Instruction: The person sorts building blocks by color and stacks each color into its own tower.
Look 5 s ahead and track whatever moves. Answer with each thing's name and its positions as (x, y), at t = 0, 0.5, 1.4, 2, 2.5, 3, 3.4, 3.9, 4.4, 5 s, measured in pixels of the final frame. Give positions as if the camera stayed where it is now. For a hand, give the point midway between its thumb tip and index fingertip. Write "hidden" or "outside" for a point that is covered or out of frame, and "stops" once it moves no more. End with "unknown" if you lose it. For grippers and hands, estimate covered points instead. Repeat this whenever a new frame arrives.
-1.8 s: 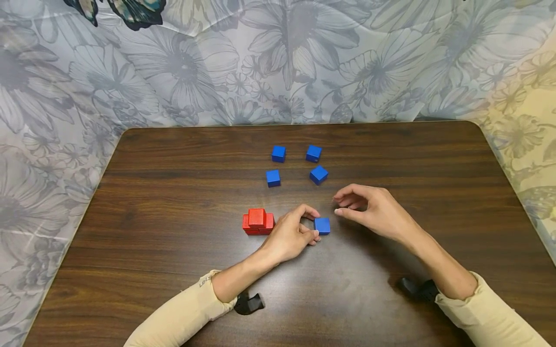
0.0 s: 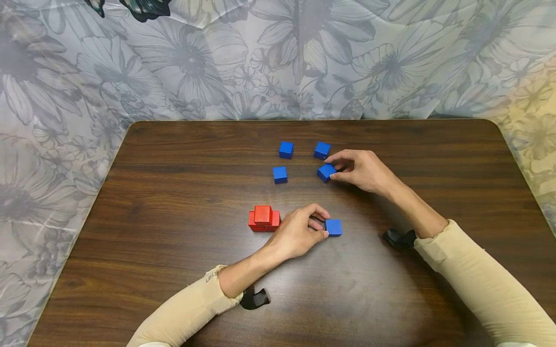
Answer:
blue cube block: (327, 173) (326, 174) (336, 177) (340, 183) (345, 193) (350, 202) (353, 209) (351, 217) (350, 223) (349, 225)
right hand: (337, 169) (336, 173) (347, 174) (353, 179) (357, 191) (362, 202) (365, 208) (363, 218) (362, 226) (359, 229)

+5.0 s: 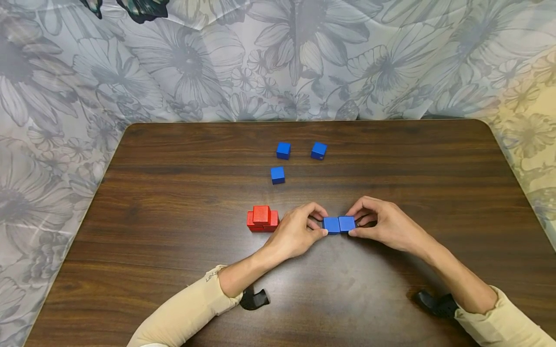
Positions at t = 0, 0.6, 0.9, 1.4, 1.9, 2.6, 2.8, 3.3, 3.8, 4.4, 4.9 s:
right hand: (357, 227) (356, 227) (353, 226) (352, 210) (349, 187) (344, 160) (342, 155) (336, 143) (331, 145) (328, 148) (328, 149)

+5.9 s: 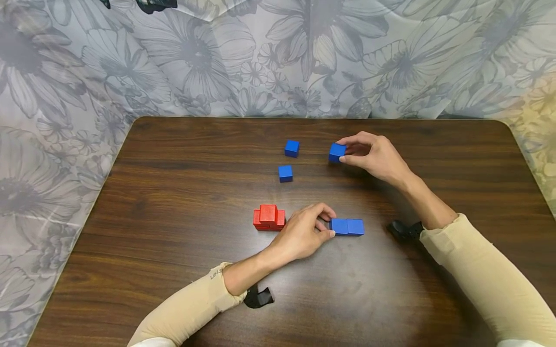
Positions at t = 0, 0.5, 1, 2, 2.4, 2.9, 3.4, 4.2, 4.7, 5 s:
blue cube block: (337, 152) (343, 157) (354, 169) (355, 192) (351, 204) (348, 215) (345, 222) stops
right hand: (347, 150) (354, 156) (365, 169) (367, 192) (363, 204) (360, 216) (356, 223) (353, 225) (354, 222) (354, 215)

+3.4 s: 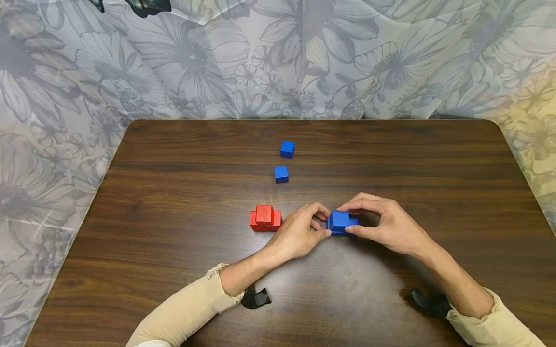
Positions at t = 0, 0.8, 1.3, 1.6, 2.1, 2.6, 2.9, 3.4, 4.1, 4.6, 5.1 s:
right hand: (351, 221) (348, 224) (349, 221) (349, 214) (348, 204) (343, 183) (335, 175) (324, 162) (306, 159) (297, 164) (290, 172)

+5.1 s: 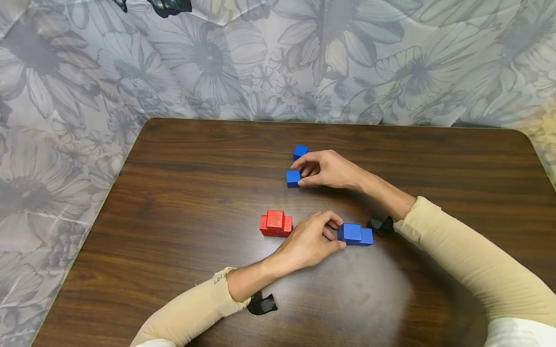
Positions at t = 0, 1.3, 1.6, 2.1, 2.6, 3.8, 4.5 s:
blue cube block: (294, 178) (297, 177) (303, 175) (318, 175) (332, 181) (368, 198) (374, 217)
right hand: (303, 177) (308, 175) (314, 174) (329, 174) (345, 180) (382, 199) (388, 219)

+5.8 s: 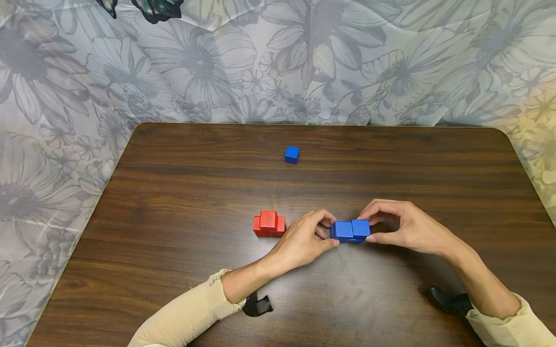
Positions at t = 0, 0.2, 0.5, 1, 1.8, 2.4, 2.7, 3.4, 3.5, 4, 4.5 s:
right hand: (373, 232) (372, 233) (372, 233) (372, 234) (369, 218) (350, 190) (344, 182) (332, 164) (331, 161) (324, 153) (317, 144)

